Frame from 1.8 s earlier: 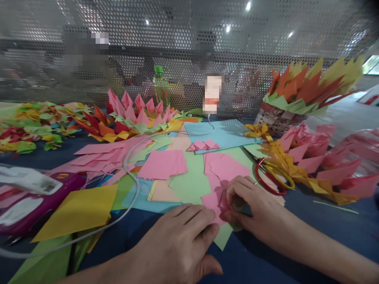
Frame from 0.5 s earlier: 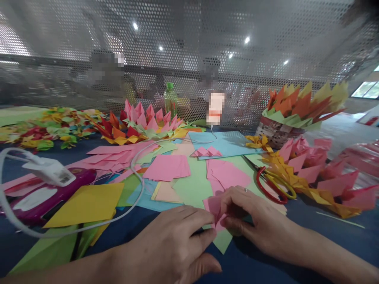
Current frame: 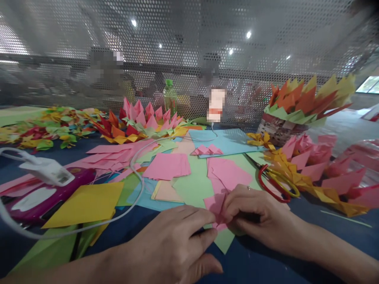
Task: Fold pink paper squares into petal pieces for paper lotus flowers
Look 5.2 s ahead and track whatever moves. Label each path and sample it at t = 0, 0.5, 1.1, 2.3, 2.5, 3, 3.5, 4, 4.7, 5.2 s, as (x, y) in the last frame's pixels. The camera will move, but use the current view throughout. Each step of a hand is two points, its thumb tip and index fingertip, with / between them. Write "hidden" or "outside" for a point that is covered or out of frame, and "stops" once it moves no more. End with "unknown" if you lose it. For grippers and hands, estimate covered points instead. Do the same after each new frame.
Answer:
pink folded paper petal: (217, 211) (216, 210) (218, 210) (220, 210) (220, 211) (221, 211) (224, 214) (225, 217) (219, 216) (220, 213)
left hand: (228, 269)/(223, 236) (229, 266)/(224, 236) (230, 269)/(222, 235) (229, 267)/(222, 237) (229, 268)/(220, 238) (230, 267)/(221, 237) (230, 264)/(223, 238) (230, 262)/(228, 226) (228, 260)/(224, 234) (226, 257)/(225, 233)
right hand: (234, 219)/(227, 228) (232, 221)/(219, 224) (233, 222)/(224, 231) (237, 227)/(234, 234) (239, 226)/(236, 232) (244, 219)/(232, 224) (242, 209)/(231, 217) (239, 213)/(229, 220) (230, 229)/(227, 232) (230, 222)/(224, 231)

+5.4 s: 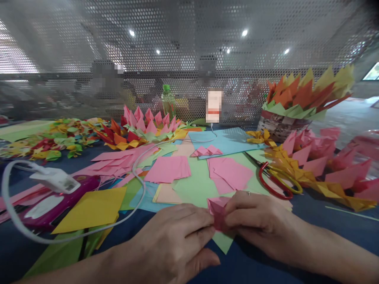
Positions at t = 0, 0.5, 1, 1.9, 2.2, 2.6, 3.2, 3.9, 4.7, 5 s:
left hand: (224, 260)/(222, 235) (222, 255)/(222, 233) (223, 260)/(222, 236) (226, 265)/(224, 232) (226, 271)/(219, 240) (226, 258)/(221, 235) (224, 265)/(223, 238) (224, 261)/(223, 236) (223, 261)/(221, 236) (223, 258)/(221, 225)
right hand: (231, 224)/(225, 235) (234, 224)/(226, 238) (235, 224)/(226, 238) (236, 225)/(229, 239) (239, 229)/(230, 241) (243, 230)/(241, 241) (246, 209)/(225, 210) (250, 217)/(216, 216) (243, 209)/(221, 211) (237, 213)/(231, 221)

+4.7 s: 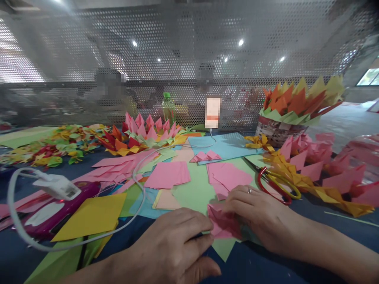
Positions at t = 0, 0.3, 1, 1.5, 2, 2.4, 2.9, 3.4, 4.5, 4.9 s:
pink folded paper petal: (223, 221) (220, 219) (214, 215) (215, 222) (215, 222) (216, 221) (217, 221) (217, 220) (219, 221) (220, 224)
left hand: (223, 268)/(220, 243) (222, 265)/(221, 231) (222, 262)/(219, 240) (223, 263)/(219, 239) (223, 268)/(218, 242) (223, 269)/(219, 244) (225, 277)/(218, 246) (224, 278)/(219, 244) outside/(220, 246) outside/(225, 243)
right hand: (243, 215)/(221, 216) (237, 219)/(231, 227) (227, 228)/(218, 230) (232, 236)/(222, 239) (231, 231)/(224, 245) (234, 232)/(228, 249) (235, 235)/(225, 249) (239, 242)/(229, 250) (242, 239)/(234, 249) (245, 221)/(215, 219)

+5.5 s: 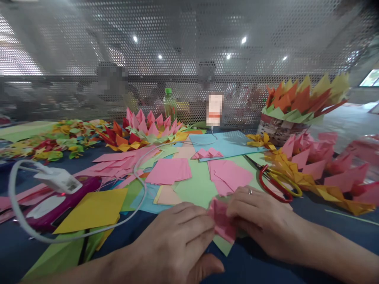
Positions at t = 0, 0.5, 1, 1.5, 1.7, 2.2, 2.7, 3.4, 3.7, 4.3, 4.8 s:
left hand: (229, 268)/(220, 239) (227, 262)/(226, 234) (227, 275)/(223, 245) (227, 277)/(223, 247) (227, 279)/(221, 248) (227, 280)/(223, 248) (228, 268)/(226, 237) (230, 275)/(227, 242) (229, 272)/(224, 246) (225, 272)/(217, 256) (228, 274)/(227, 245)
right hand: (238, 217)/(233, 228) (233, 226)/(226, 234) (240, 225)/(231, 241) (242, 228)/(229, 245) (244, 231)/(229, 248) (246, 231)/(231, 246) (246, 233)/(236, 247) (248, 233)/(234, 246) (244, 235)/(235, 246) (236, 240)/(235, 253) (242, 213)/(226, 212)

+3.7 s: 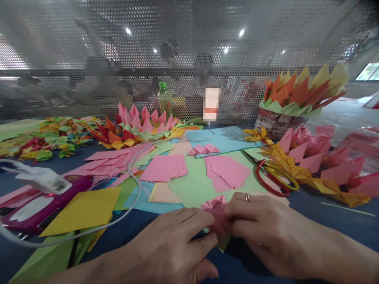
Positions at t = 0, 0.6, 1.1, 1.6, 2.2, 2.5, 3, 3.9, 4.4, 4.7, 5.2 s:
pink folded paper petal: (219, 214) (217, 215) (220, 216) (221, 223) (229, 197) (222, 203) (216, 210) (214, 200) (215, 202) (216, 201) (218, 203)
left hand: (224, 270)/(220, 243) (220, 270)/(212, 253) (223, 272)/(223, 242) (211, 234)/(222, 218) (231, 198)/(221, 201) (224, 204)/(211, 206) (206, 209)/(216, 216) (213, 204)/(215, 194) (213, 208)/(213, 196) (218, 210)/(218, 205) (228, 210)/(218, 218)
right hand: (241, 230)/(231, 242) (232, 237)/(231, 249) (238, 209)/(222, 208) (229, 207)/(228, 203) (235, 193)/(228, 184) (231, 196)/(234, 202) (233, 212)/(228, 219) (224, 204)/(219, 201) (223, 209)/(224, 203) (224, 207)/(225, 205) (221, 202)/(223, 207)

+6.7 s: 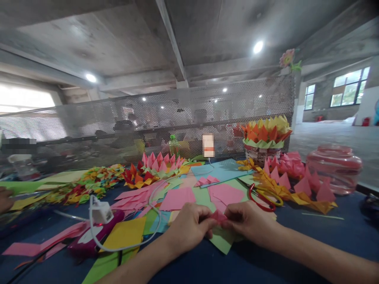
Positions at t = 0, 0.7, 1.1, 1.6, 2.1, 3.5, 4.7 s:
left hand: (217, 221)/(212, 235) (209, 218)/(212, 227) (220, 217)/(222, 216) (222, 216)/(222, 219) (224, 216)/(221, 220) (223, 221)/(223, 221) (220, 218)/(222, 222)
right hand: (223, 224)/(232, 230) (235, 217)/(228, 225) (227, 217)/(227, 226) (224, 214)/(223, 206) (224, 213)/(223, 211) (224, 217)/(213, 215) (225, 217)/(214, 213)

